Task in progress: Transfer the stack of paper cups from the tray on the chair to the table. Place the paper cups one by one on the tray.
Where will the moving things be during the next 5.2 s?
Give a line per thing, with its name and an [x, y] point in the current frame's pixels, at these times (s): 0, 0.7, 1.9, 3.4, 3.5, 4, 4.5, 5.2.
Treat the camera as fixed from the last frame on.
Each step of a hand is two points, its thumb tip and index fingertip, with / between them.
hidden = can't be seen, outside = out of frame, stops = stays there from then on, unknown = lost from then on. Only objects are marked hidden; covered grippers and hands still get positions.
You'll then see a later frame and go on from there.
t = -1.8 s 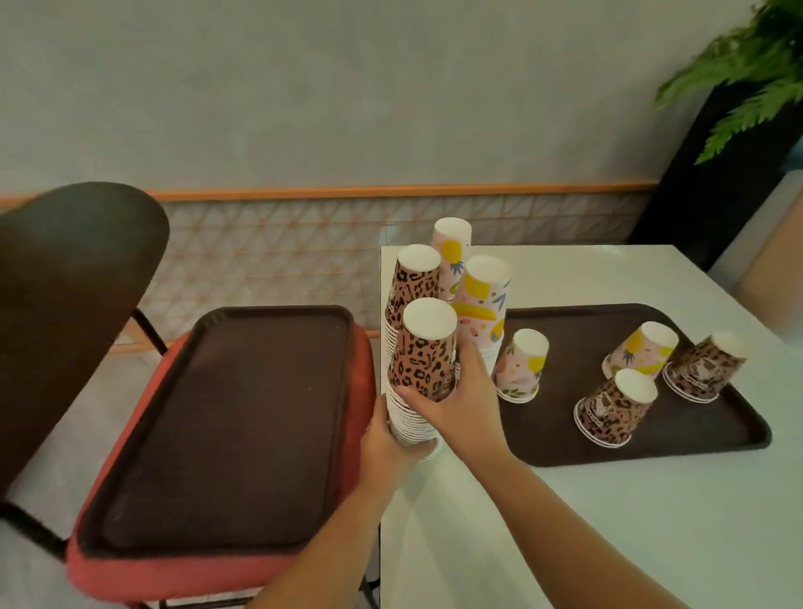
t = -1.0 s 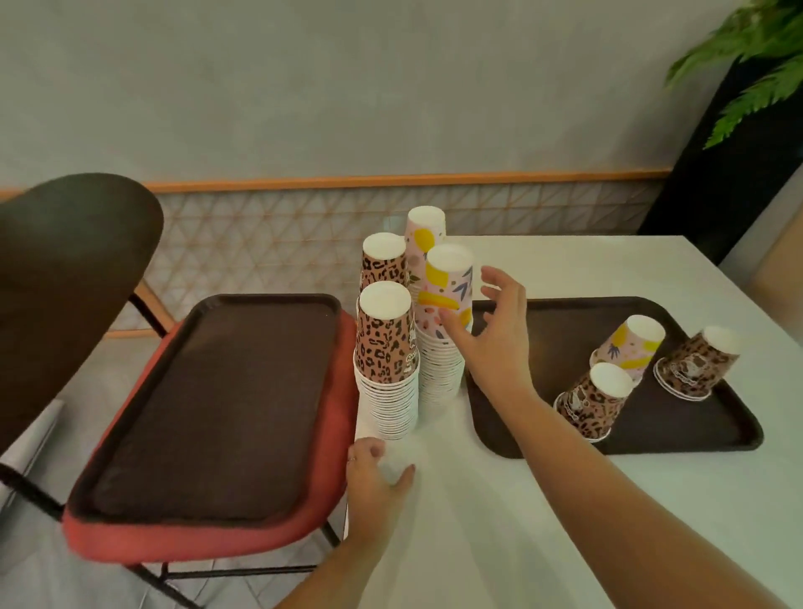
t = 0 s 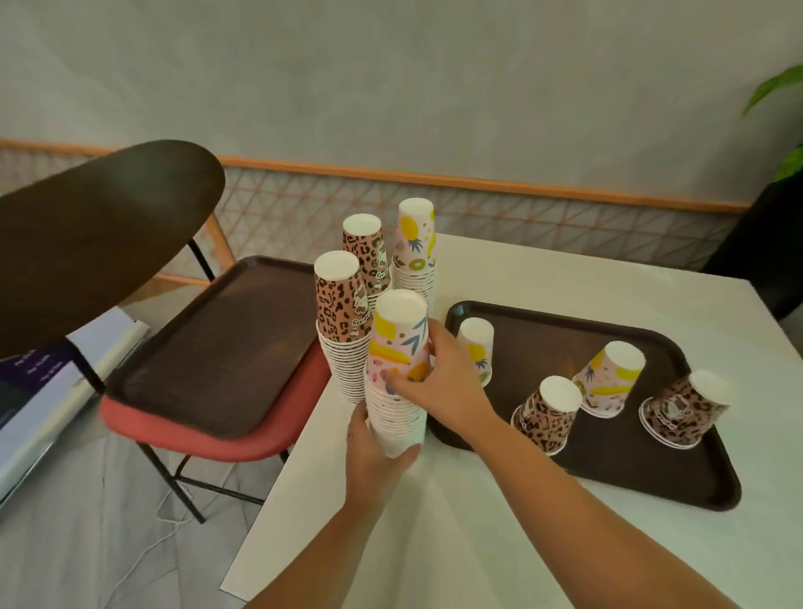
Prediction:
stack of pink fruit-print paper cups: [397, 370] [469, 394] [648, 393] [628, 406] [630, 409] [617, 414] [615, 412] [643, 414]
pink fruit-print paper cups: hidden hidden hidden [683, 357] [682, 362] [777, 283] [674, 329] [706, 351]
left hand: [428, 446]/[380, 393] [463, 505]/[439, 433] [625, 494]/[575, 420] [608, 491]/[565, 419] [614, 494]/[562, 415] [617, 491]/[565, 416] [622, 491]/[559, 415] [634, 483]/[577, 403]
right hand: [382, 374]/[402, 326] [462, 379]/[491, 337] [634, 356]/[653, 314] [634, 362]/[637, 312] [626, 373]/[640, 324] [743, 277]/[732, 268] [633, 327]/[678, 297] [639, 363]/[653, 334]

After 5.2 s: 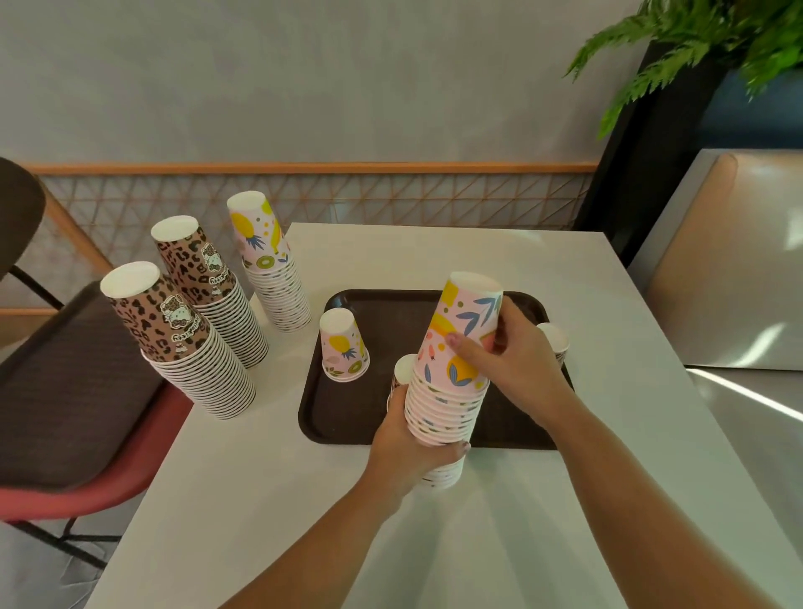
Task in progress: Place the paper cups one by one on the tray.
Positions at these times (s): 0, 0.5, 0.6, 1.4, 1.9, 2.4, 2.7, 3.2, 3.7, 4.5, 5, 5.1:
stack of pink fruit-print paper cups: [448, 383] [438, 390] [436, 384] [446, 377] [441, 399] [436, 397] [434, 387] [436, 384] [443, 379] [439, 388] [437, 378] [438, 377]
pink fruit-print paper cups: [487, 314] [487, 337] [487, 337] hidden hidden hidden hidden hidden hidden hidden hidden hidden
pink fruit-print paper cups: [459, 334] [506, 259] [541, 231] [483, 333] [483, 333] [483, 333] [483, 333] hidden hidden hidden hidden hidden
pink fruit-print paper cups: hidden hidden hidden hidden [451, 332] [486, 274] [527, 227] [479, 310] [479, 310] [479, 310] hidden hidden
pink fruit-print paper cups: hidden hidden hidden hidden hidden hidden hidden hidden [444, 349] [516, 242] [480, 310] [480, 310]
left hand: [471, 446]/[426, 379] [465, 452]/[426, 387] [459, 448]/[426, 386] [466, 443]/[431, 376] [460, 445]/[429, 377] [461, 444]/[421, 378] [459, 440]/[426, 381] [462, 437]/[428, 381] [472, 427]/[434, 366] [464, 437]/[429, 381] [463, 428]/[425, 371] [464, 426]/[426, 369]
right hand: [446, 334]/[462, 302] [492, 255]/[497, 249] [531, 224]/[532, 224] [498, 277]/[501, 257] [439, 330]/[459, 300] [496, 252]/[496, 243] [521, 219]/[547, 213] [477, 274]/[522, 235] [428, 353]/[444, 306] [495, 240]/[535, 218] [481, 270]/[502, 236] [444, 317]/[458, 258]

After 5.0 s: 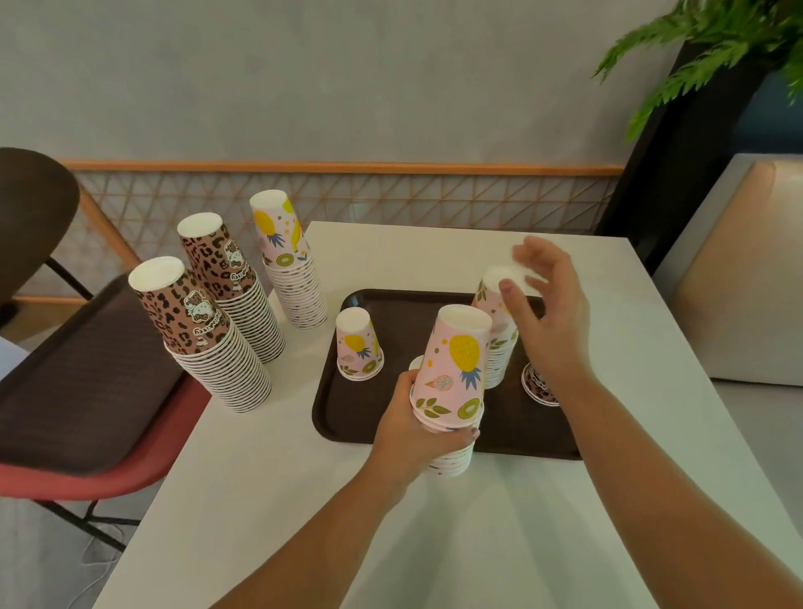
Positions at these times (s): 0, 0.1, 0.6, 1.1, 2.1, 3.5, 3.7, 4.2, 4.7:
stack of pink fruit-print paper cups: [452, 382] [453, 380] [459, 416] [457, 394] [460, 386] [451, 382] [451, 379] [461, 379] [452, 381]
pink fruit-print paper cups: hidden hidden [465, 351] [547, 230] [505, 283] hidden hidden hidden hidden
pink fruit-print paper cups: hidden hidden hidden hidden [463, 370] [501, 279] [503, 294] stops
pink fruit-print paper cups: hidden hidden hidden hidden hidden hidden hidden [463, 357] [535, 218]
left hand: [477, 433]/[440, 374] [478, 431]/[441, 372] [488, 442]/[450, 380] [482, 440]/[447, 385] [487, 423]/[452, 374] [479, 415]/[441, 370] [482, 413]/[441, 367] [495, 432]/[450, 364] [478, 428]/[438, 367]
right hand: [500, 275]/[523, 240] [462, 321]/[478, 261] [447, 337]/[474, 294] [544, 200]/[576, 199] [442, 345]/[467, 282] [478, 259]/[527, 216] [466, 283]/[507, 231] [440, 337]/[466, 291] [524, 200]/[578, 172]

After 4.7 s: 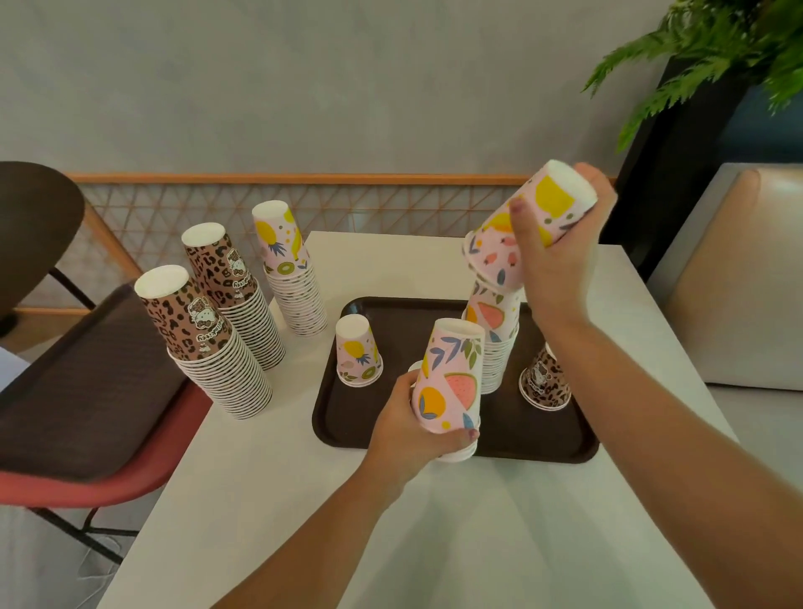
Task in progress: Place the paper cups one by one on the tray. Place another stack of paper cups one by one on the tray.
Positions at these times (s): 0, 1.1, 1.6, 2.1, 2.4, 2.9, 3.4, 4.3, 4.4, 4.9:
stack of pink fruit-print paper cups: [449, 384] [458, 373] [456, 376] [461, 353] [477, 243] [509, 218] [500, 275] [494, 286] stops
pink fruit-print paper cups: [527, 226] [497, 285] [497, 285] hidden hidden hidden hidden hidden hidden hidden
pink fruit-print paper cups: hidden [458, 355] [512, 234] [501, 275] [501, 286] [500, 304] hidden hidden hidden hidden
left hand: [475, 430]/[436, 372] [491, 433]/[449, 356] [482, 434]/[448, 373] [490, 405]/[449, 347] [524, 310]/[466, 253] [524, 279]/[495, 222] [518, 319]/[486, 274] [379, 361]/[355, 326] [333, 361]/[305, 326] [214, 353]/[162, 316]
right hand: [516, 209]/[567, 182] [431, 352]/[460, 315] [491, 218]/[524, 201] [480, 258]/[523, 216] [497, 248]/[509, 199] [490, 257]/[515, 210] [481, 304]/[507, 262] [411, 350]/[434, 303] [364, 360]/[381, 320] [217, 353]/[239, 311]

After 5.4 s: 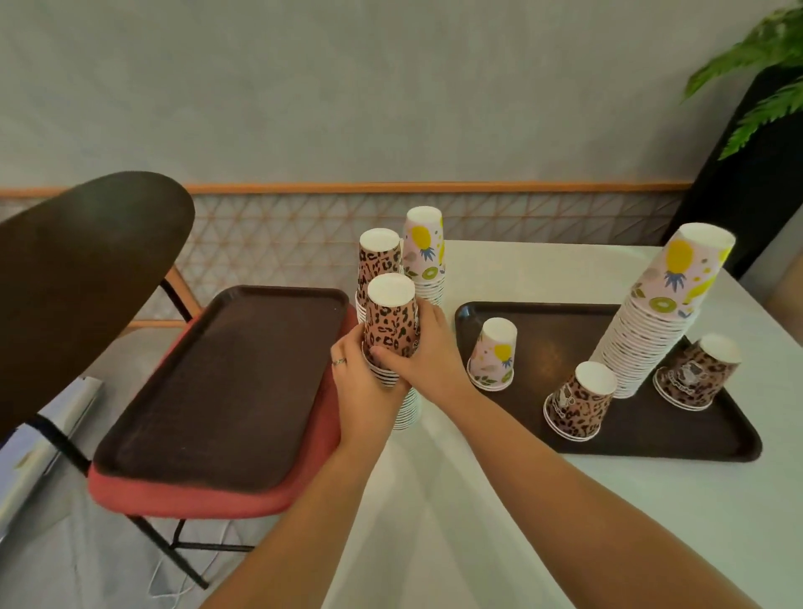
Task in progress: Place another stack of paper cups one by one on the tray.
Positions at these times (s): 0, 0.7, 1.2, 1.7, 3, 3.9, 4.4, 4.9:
stack of leopard-print paper cups: [391, 349] [438, 354] [509, 353] [693, 375] [744, 375] [681, 381] [715, 378] [701, 408]
leopard-print paper cups: hidden hidden hidden hidden outside [759, 318] hidden hidden
leopard-print paper cups: hidden hidden hidden hidden hidden hidden [775, 327] outside
left hand: [410, 372]/[368, 323] [435, 424]/[399, 372] [501, 448]/[458, 393] [745, 478]/[656, 388] [785, 468]/[708, 389] [739, 455]/[691, 390] [764, 455]/[695, 384] [767, 462]/[701, 390]
right hand: [373, 346]/[406, 291] [426, 354]/[460, 313] [511, 340]/[540, 297] [733, 348]/[744, 296] outside [728, 323]/[765, 300] [784, 321]/[759, 281] outside

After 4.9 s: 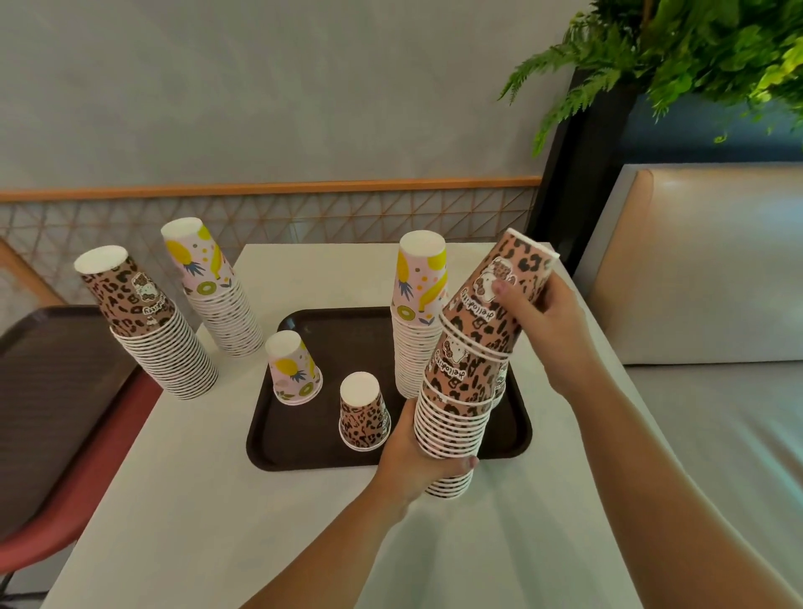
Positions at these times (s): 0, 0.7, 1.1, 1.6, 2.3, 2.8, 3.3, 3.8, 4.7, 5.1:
stack of leopard-print paper cups: [455, 412] [449, 386] [455, 387] [459, 401] [447, 390] [450, 386] [453, 409] [448, 397] [448, 388] [455, 387]
leopard-print paper cups: [497, 298] [520, 313] hidden hidden hidden hidden hidden hidden hidden hidden
leopard-print paper cups: hidden hidden hidden [476, 331] [523, 302] hidden hidden hidden hidden hidden
leopard-print paper cups: hidden hidden hidden hidden hidden [451, 352] [467, 342] [498, 277] [495, 336] [495, 336]
left hand: [478, 465]/[443, 396] [471, 455]/[436, 392] [480, 457]/[441, 388] [482, 463]/[449, 394] [480, 454]/[434, 386] [483, 453]/[440, 385] [479, 457]/[443, 390] [476, 449]/[438, 388] [477, 442]/[434, 380] [481, 441]/[442, 378]
right hand: [488, 284]/[496, 269] [499, 307]/[536, 288] [471, 315]/[483, 285] [462, 323]/[481, 297] [499, 301]/[538, 279] [442, 342]/[471, 287] [451, 327]/[479, 297] [502, 259]/[503, 261] [491, 302]/[515, 267] [442, 355]/[459, 314]

